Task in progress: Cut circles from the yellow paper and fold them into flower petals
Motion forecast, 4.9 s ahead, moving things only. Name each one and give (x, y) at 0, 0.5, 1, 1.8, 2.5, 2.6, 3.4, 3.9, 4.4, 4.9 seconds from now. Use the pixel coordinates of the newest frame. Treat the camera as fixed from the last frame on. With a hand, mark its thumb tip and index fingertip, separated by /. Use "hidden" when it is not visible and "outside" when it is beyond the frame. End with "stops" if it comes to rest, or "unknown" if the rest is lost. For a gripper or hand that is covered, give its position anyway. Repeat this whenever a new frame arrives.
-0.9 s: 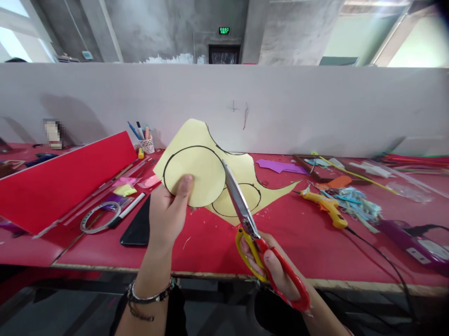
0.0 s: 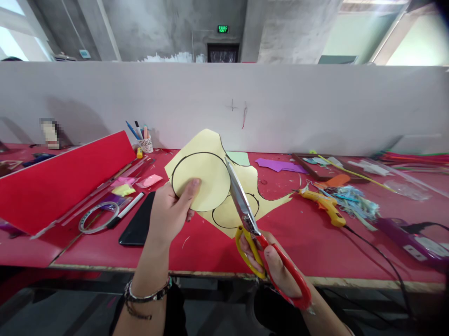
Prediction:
yellow paper sheet with drawn circles: (234, 193) (227, 197) (225, 201) (229, 203) (224, 202) (222, 203) (222, 206) stops
left hand: (198, 180)/(194, 195) (190, 175)/(192, 179) (195, 178)/(194, 181) (199, 178)/(201, 179) (189, 174)/(191, 174) (186, 173)/(190, 174) (191, 176)/(193, 186) (190, 177)/(189, 189) (189, 177)/(189, 187) (193, 180)/(194, 175)
right hand: (260, 244)/(250, 254) (260, 244)/(253, 257) (262, 255)/(248, 254) (263, 247)/(250, 258) (257, 245)/(252, 258) (256, 243)/(253, 257) (265, 259)/(240, 258) (266, 254)/(249, 259) (265, 251)/(251, 259) (261, 246)/(252, 258)

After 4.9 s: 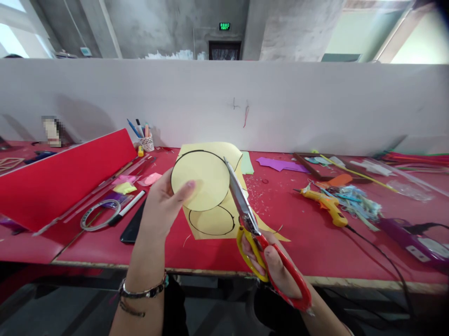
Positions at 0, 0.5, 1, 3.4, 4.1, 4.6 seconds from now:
large yellow paper circle: (201, 180) (192, 174) (195, 178) (197, 178) (203, 179) (192, 174)
yellow paper sheet with drawn circles: (227, 205) (216, 200) (217, 205) (216, 208) (223, 207) (210, 205)
left hand: (195, 178)/(195, 173) (188, 173)/(187, 171) (192, 176)/(189, 180) (190, 172)/(190, 179) (200, 179)/(200, 173) (188, 170)/(186, 171)
right hand: (263, 245)/(253, 257) (257, 250)/(249, 258) (264, 257)/(239, 252) unknown

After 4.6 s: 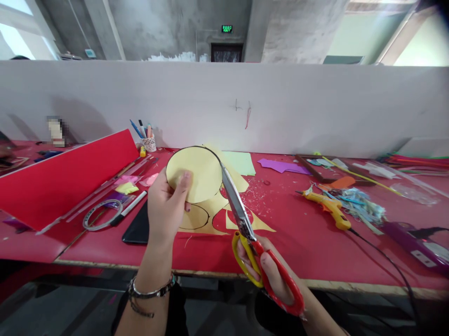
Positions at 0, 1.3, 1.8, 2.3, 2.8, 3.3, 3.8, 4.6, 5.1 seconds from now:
large yellow paper circle: (194, 175) (199, 180) (204, 183) (204, 182) (204, 181) (205, 180) (208, 181) (202, 178) (198, 182)
yellow paper sheet with drawn circles: (212, 206) (219, 211) (220, 213) (220, 212) (221, 211) (222, 212) (224, 213) (222, 209) (221, 210)
left hand: (191, 171)/(189, 172) (195, 174)/(194, 176) (200, 177)/(199, 181) (200, 176)/(197, 183) (199, 175)/(198, 179) (201, 175)/(200, 177) (204, 176)/(203, 179) (197, 173)/(194, 172) (196, 174)/(193, 176)
right hand: (259, 251)/(250, 262) (265, 265)/(245, 254) (262, 249)/(251, 257) (263, 250)/(252, 255) (261, 251)/(252, 255) (262, 249)/(252, 255) (261, 245)/(253, 254) (257, 245)/(253, 255) (263, 259)/(244, 250)

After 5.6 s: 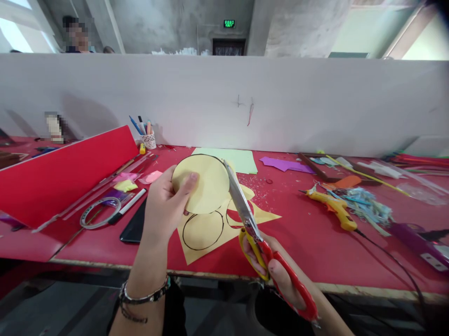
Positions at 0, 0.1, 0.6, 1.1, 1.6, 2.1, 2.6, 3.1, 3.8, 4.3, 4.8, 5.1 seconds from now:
large yellow paper circle: (201, 184) (202, 184) (202, 185) (200, 176) (205, 176) (210, 179) (201, 178) (203, 182) (203, 182) (199, 179) (201, 183) (202, 184)
left hand: (197, 174)/(193, 178) (199, 173)/(195, 178) (201, 174)/(196, 174) (196, 174)/(196, 170) (202, 171)/(201, 179) (208, 174)/(205, 184) (195, 170)/(197, 169) (198, 175)/(196, 175) (198, 174)/(196, 176) (193, 169)/(194, 167) (195, 174)/(195, 176) (196, 175)/(194, 178)
right hand: (269, 261)/(248, 251) (270, 258)/(255, 259) (268, 254)/(254, 259) (263, 250)/(258, 261) (268, 258)/(252, 257) (270, 250)/(255, 256) (264, 254)/(250, 256) (273, 264)/(249, 257) (269, 255)/(258, 261) (267, 260)/(255, 263) (269, 270)/(253, 261) (271, 267)/(252, 258)

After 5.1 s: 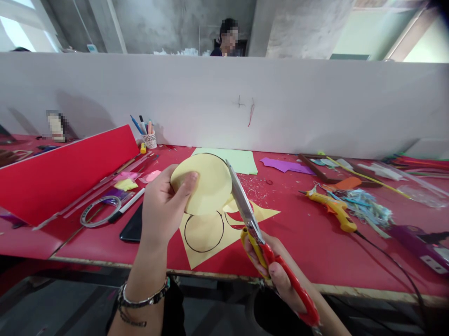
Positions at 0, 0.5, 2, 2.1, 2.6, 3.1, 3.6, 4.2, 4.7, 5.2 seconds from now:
large yellow paper circle: (202, 184) (202, 184) (196, 185) (199, 186) (199, 186) (200, 180) (194, 173) (206, 176) (207, 177) (198, 178)
yellow paper sheet with drawn circles: (220, 217) (220, 219) (214, 232) (214, 232) (214, 236) stops
left hand: (197, 174)/(195, 177) (195, 175)/(194, 182) (195, 173)/(194, 172) (196, 174)/(195, 173) (197, 176)/(194, 174) (191, 171)/(185, 159) (187, 166)/(188, 163) (203, 171)/(200, 171) (201, 170)/(199, 167) (190, 170)/(192, 176)

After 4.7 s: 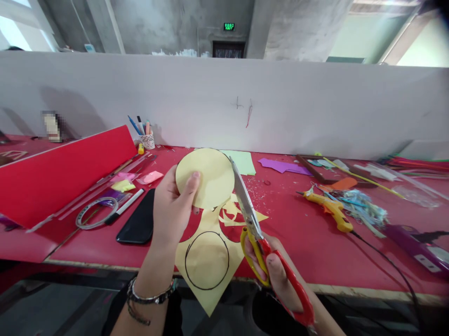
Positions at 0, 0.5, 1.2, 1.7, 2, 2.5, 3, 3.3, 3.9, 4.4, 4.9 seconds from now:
red and yellow handled scissors: (255, 231) (253, 234) (253, 234) (251, 233) (252, 232) (251, 232) (257, 220) (264, 216) (274, 217) (275, 215) (283, 215)
large yellow paper circle: (205, 178) (196, 179) (197, 182) (195, 183) (200, 184) (201, 184) (201, 183) (224, 201) (232, 210) (215, 193) (174, 179)
left hand: (198, 171)/(197, 168) (187, 171)/(190, 177) (191, 172)/(190, 178) (190, 173)/(189, 180) (195, 176)/(191, 186) (196, 176)/(189, 189) (191, 174)/(191, 186) (217, 188)/(217, 196) (224, 211)/(214, 198) (201, 193)/(197, 201) (168, 180)/(164, 178)
right hand: (268, 252)/(258, 259) (263, 262)/(254, 262) (261, 255)/(258, 261) (260, 261)/(255, 258) (256, 257)/(252, 258) (251, 244)/(257, 257) (257, 227)/(258, 249) (249, 224)/(251, 232) (255, 218)/(256, 231) (256, 215)/(257, 229) (260, 214)/(262, 231)

